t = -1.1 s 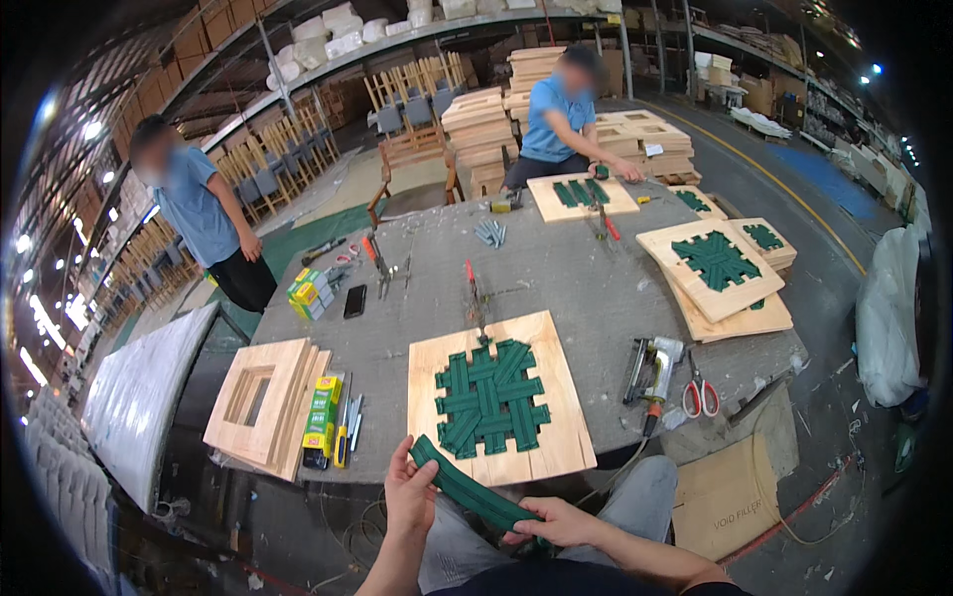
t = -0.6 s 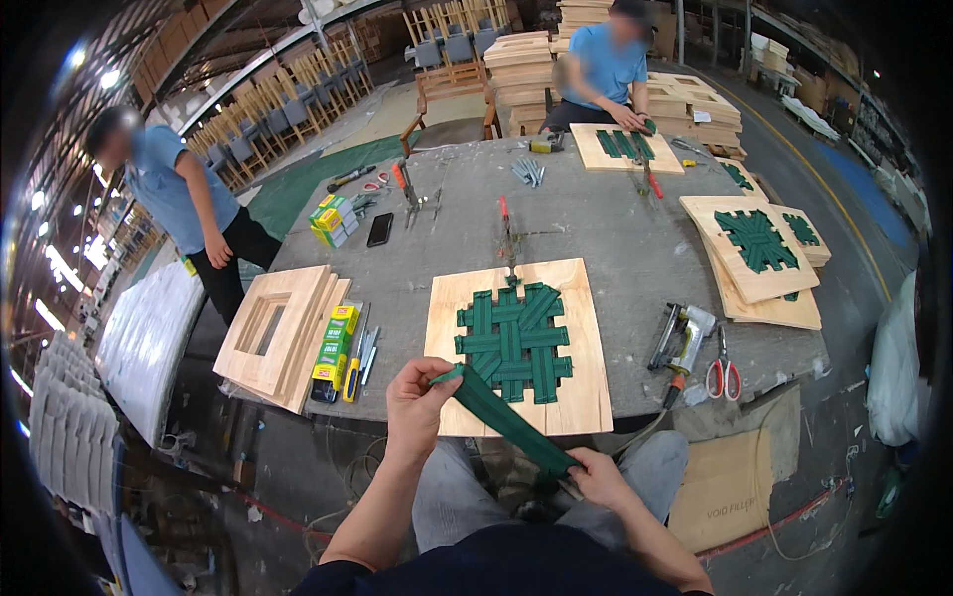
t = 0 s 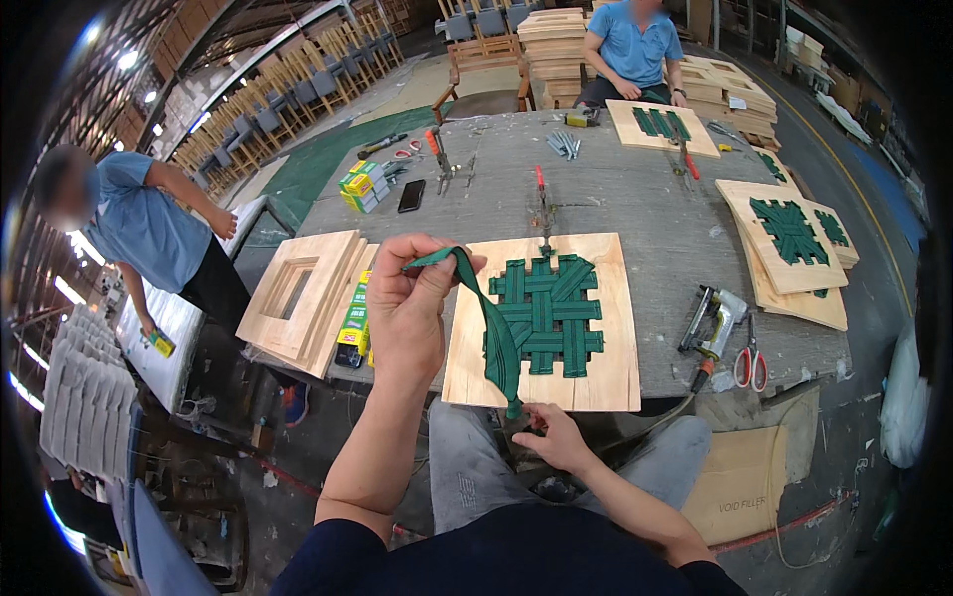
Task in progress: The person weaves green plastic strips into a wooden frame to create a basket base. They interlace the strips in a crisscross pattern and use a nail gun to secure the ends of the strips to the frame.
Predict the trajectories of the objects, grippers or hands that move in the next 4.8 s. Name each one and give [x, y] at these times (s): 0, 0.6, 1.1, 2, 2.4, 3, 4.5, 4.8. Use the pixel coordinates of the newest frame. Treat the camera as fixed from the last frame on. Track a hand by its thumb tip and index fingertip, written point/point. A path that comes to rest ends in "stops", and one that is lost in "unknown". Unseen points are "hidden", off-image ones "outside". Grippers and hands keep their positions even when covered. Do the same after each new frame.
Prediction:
long green webbing strip: [499, 340] [439, 329] [559, 398] [565, 381] [589, 361] [584, 342] [579, 372] [555, 369]
left hand: [443, 258]/[436, 247] [334, 257]/[341, 246] [536, 371]/[555, 353] [538, 330]/[544, 332] [552, 321]/[548, 317] [542, 305]/[537, 306] [525, 285]/[523, 293] [499, 278]/[502, 284]
right hand: [516, 440]/[528, 403] [542, 402]/[534, 402] [577, 421]/[573, 421] [586, 430]/[585, 419] [617, 393]/[631, 367] [545, 332]/[549, 328] [527, 365]/[518, 373] [514, 483]/[533, 483]

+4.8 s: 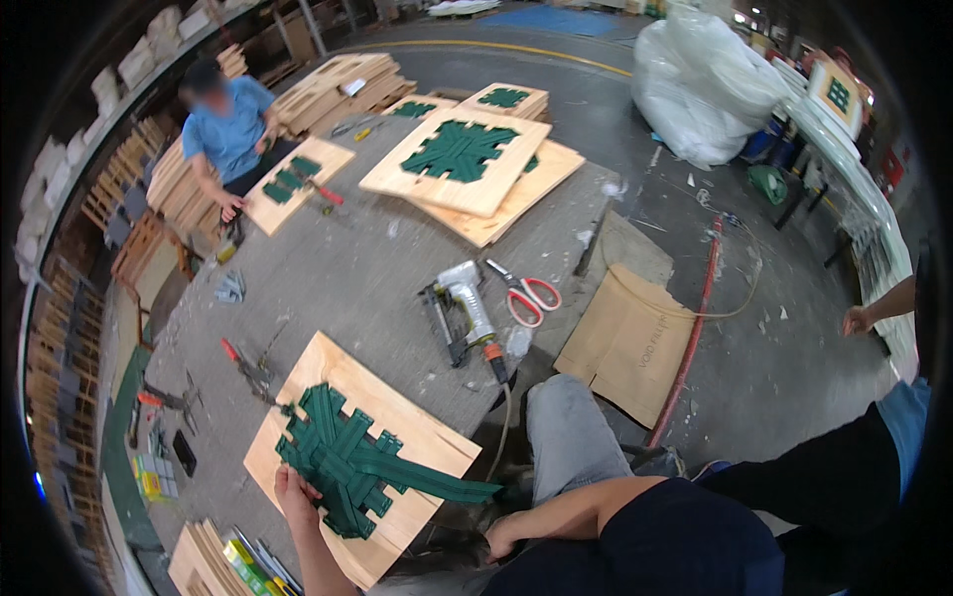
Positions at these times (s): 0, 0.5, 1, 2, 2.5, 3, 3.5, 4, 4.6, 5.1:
long green webbing strip: [402, 474] [409, 475] [407, 466] [405, 458] [405, 446] [398, 450] [398, 449] [388, 453] [384, 460] [386, 449]
left hand: [289, 465]/[296, 466] [306, 470]/[308, 468] [303, 461]/[304, 458] [304, 446]/[300, 446] [290, 450]/[288, 452] [272, 448]/[273, 450] [288, 457]/[291, 456] [294, 456]/[290, 451] [301, 469]/[298, 469] [298, 475]/[283, 465]
right hand: [487, 564]/[500, 543] [488, 567]/[494, 542] [470, 568]/[470, 548] [474, 468]/[471, 446] [475, 441]/[482, 431] [473, 441]/[480, 426] [394, 431]/[394, 423] [301, 454]/[293, 449] [296, 457]/[292, 456] [288, 445]/[289, 442]

